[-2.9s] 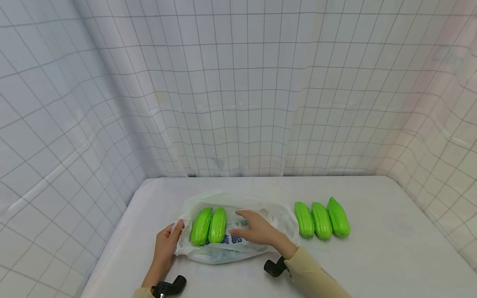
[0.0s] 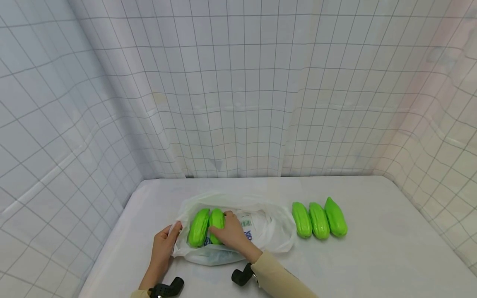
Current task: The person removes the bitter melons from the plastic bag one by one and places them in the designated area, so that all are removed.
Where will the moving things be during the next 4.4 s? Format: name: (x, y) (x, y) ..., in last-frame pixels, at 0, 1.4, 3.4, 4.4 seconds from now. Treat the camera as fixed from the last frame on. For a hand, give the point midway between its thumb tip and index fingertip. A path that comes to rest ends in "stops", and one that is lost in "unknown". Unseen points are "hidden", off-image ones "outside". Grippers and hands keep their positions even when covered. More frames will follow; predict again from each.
green bitter melon: (216, 226) (218, 225) (236, 206) (262, 194)
right hand: (210, 220) (212, 218) (231, 200) (256, 190)

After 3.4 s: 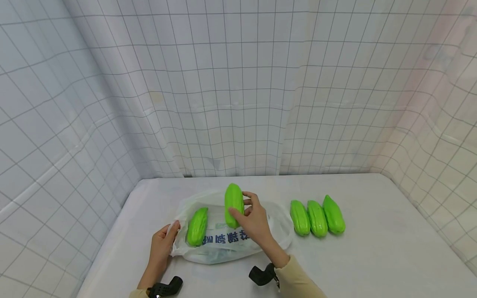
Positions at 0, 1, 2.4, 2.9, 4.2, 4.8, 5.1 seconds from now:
green bitter melon: (234, 205) (260, 193) (300, 188) (318, 188) (348, 200) (346, 205) (345, 207)
right hand: (230, 199) (254, 188) (296, 183) (314, 184) (342, 196) (339, 202) (340, 203)

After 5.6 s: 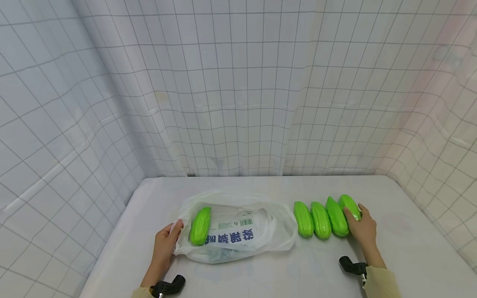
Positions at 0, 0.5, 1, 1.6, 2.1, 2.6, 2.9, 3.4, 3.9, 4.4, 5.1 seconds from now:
right hand: (346, 207) (347, 209) (349, 209) (350, 205) (345, 197) (320, 194) (302, 194) (273, 201) (248, 209) (230, 217) (213, 222)

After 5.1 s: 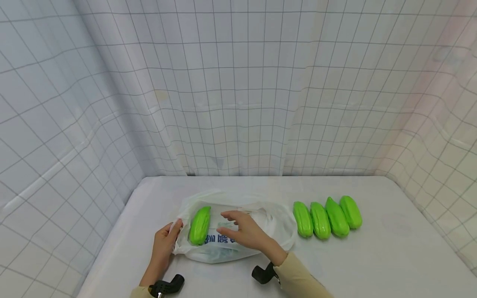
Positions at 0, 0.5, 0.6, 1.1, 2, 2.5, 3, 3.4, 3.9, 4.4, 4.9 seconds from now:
green bitter melon: (200, 225) (200, 225) (200, 225) (200, 225) (200, 226) (202, 226) (205, 225) (208, 225) (210, 225) (215, 222) (223, 218)
right hand: (213, 221) (207, 220) (206, 220) (200, 218) (196, 215) (198, 215) (200, 216) (204, 216) (206, 215) (209, 212) (217, 209)

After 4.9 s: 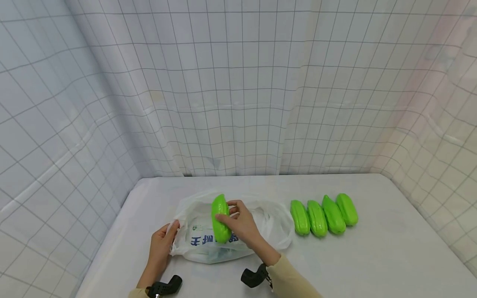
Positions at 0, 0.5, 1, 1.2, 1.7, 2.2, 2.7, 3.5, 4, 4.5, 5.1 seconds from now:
green bitter melon: (221, 219) (232, 213) (245, 208) (249, 208) (262, 203) (275, 200) (294, 195) (322, 191) (335, 191) (351, 190) (360, 192)
right hand: (215, 209) (225, 204) (238, 200) (243, 199) (255, 194) (268, 191) (288, 186) (315, 184) (331, 184) (346, 185) (355, 188)

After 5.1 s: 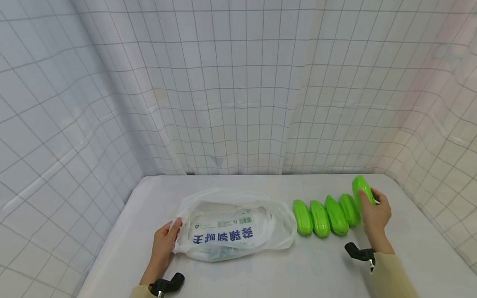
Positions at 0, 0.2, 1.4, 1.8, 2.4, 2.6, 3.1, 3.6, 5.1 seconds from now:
green bitter melon: (364, 193) (365, 193) (367, 199) (364, 201) (364, 203) (364, 204) (364, 205) (365, 205) hidden
right hand: (359, 188) (361, 189) (363, 195) (360, 198) stops

